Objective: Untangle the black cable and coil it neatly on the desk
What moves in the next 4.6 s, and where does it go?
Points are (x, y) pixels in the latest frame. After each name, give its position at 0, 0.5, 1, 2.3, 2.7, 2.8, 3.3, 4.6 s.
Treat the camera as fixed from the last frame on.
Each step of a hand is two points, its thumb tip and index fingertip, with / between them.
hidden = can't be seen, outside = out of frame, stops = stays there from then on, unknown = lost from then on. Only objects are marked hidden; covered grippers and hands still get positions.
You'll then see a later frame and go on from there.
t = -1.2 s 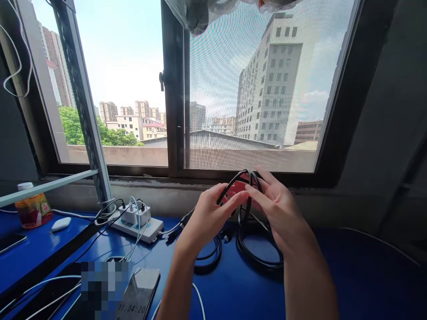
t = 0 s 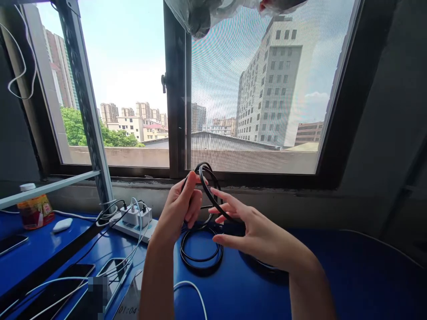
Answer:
black cable with plugs: (204, 191) (213, 187) (217, 186) (205, 187) (211, 190) (218, 199) (225, 208) (221, 200)
left hand: (202, 170)/(204, 191) (168, 161)/(175, 186) (166, 163)/(163, 197) (147, 173)/(147, 193) (166, 170)/(170, 193) (185, 167)/(188, 200) (210, 168)/(208, 216) (137, 175)/(146, 202)
right hand: (209, 234)/(209, 193) (265, 179)/(249, 191) (291, 172)/(267, 189) (263, 172)/(253, 178) (285, 188)/(280, 187) (273, 188)/(267, 188) (220, 197)/(232, 190) (289, 165)/(265, 168)

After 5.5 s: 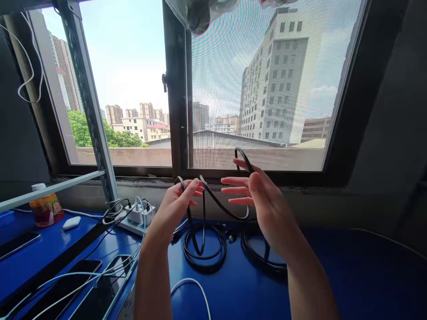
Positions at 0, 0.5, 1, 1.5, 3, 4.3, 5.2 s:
black cable with plugs: (220, 204) (223, 195) (220, 201) (227, 210) (254, 190) (245, 192) (242, 198)
left hand: (201, 179)/(205, 188) (210, 170)/(211, 199) (182, 153)/(178, 197) (207, 173)/(200, 190) (252, 198)/(255, 234) (229, 175)/(226, 177) (222, 170)/(213, 195)
right hand: (249, 171)/(229, 163) (242, 168)/(218, 167) (209, 211)/(228, 167) (240, 189)/(228, 171) (260, 177)/(266, 178) (264, 168)/(259, 157) (250, 174)/(243, 172)

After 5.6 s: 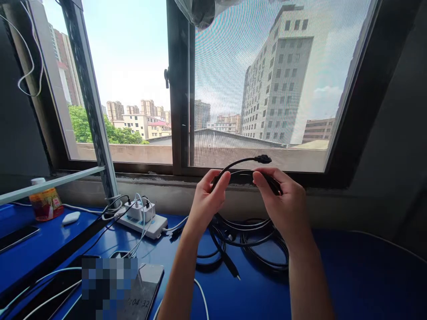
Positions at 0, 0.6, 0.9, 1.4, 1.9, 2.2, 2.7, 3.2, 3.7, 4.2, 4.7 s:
black cable with plugs: (243, 203) (235, 198) (233, 196) (229, 196) (232, 209) (235, 209) (224, 206) (227, 206) (225, 201) (221, 209) (232, 211)
left hand: (235, 171)/(228, 183) (227, 172)/(206, 200) (219, 168)/(201, 200) (198, 163)/(189, 197) (203, 166)/(192, 198) (202, 166)/(195, 200) (209, 163)/(199, 193) (219, 173)/(203, 194) (214, 165)/(202, 193) (233, 187)/(210, 206) (231, 189)/(214, 199)
right hand: (251, 172)/(248, 175) (240, 178)/(246, 162) (243, 175)/(246, 165) (232, 177)/(234, 197) (231, 195)/(215, 218) (271, 170)/(223, 208) (231, 187)/(230, 166) (238, 178)/(235, 173) (248, 171)/(250, 173) (237, 184)/(239, 176) (243, 178)/(243, 182)

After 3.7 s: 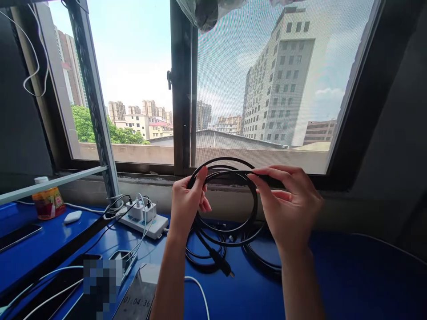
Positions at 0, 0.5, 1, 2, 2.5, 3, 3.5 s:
black cable with plugs: (227, 202) (223, 210) (234, 212) (220, 198) (205, 233) (205, 243) (204, 243)
left hand: (217, 166)/(204, 194) (236, 187)/(213, 206) (233, 189)/(216, 199) (203, 191)/(201, 203) (192, 235)/(185, 233) (191, 234)/(182, 230) (191, 224)/(188, 223)
right hand: (250, 172)/(252, 174) (239, 185)/(241, 177) (245, 179)/(244, 183) (238, 199)/(232, 189) (218, 222)/(222, 225) (214, 227)/(223, 234) (219, 229)/(220, 227)

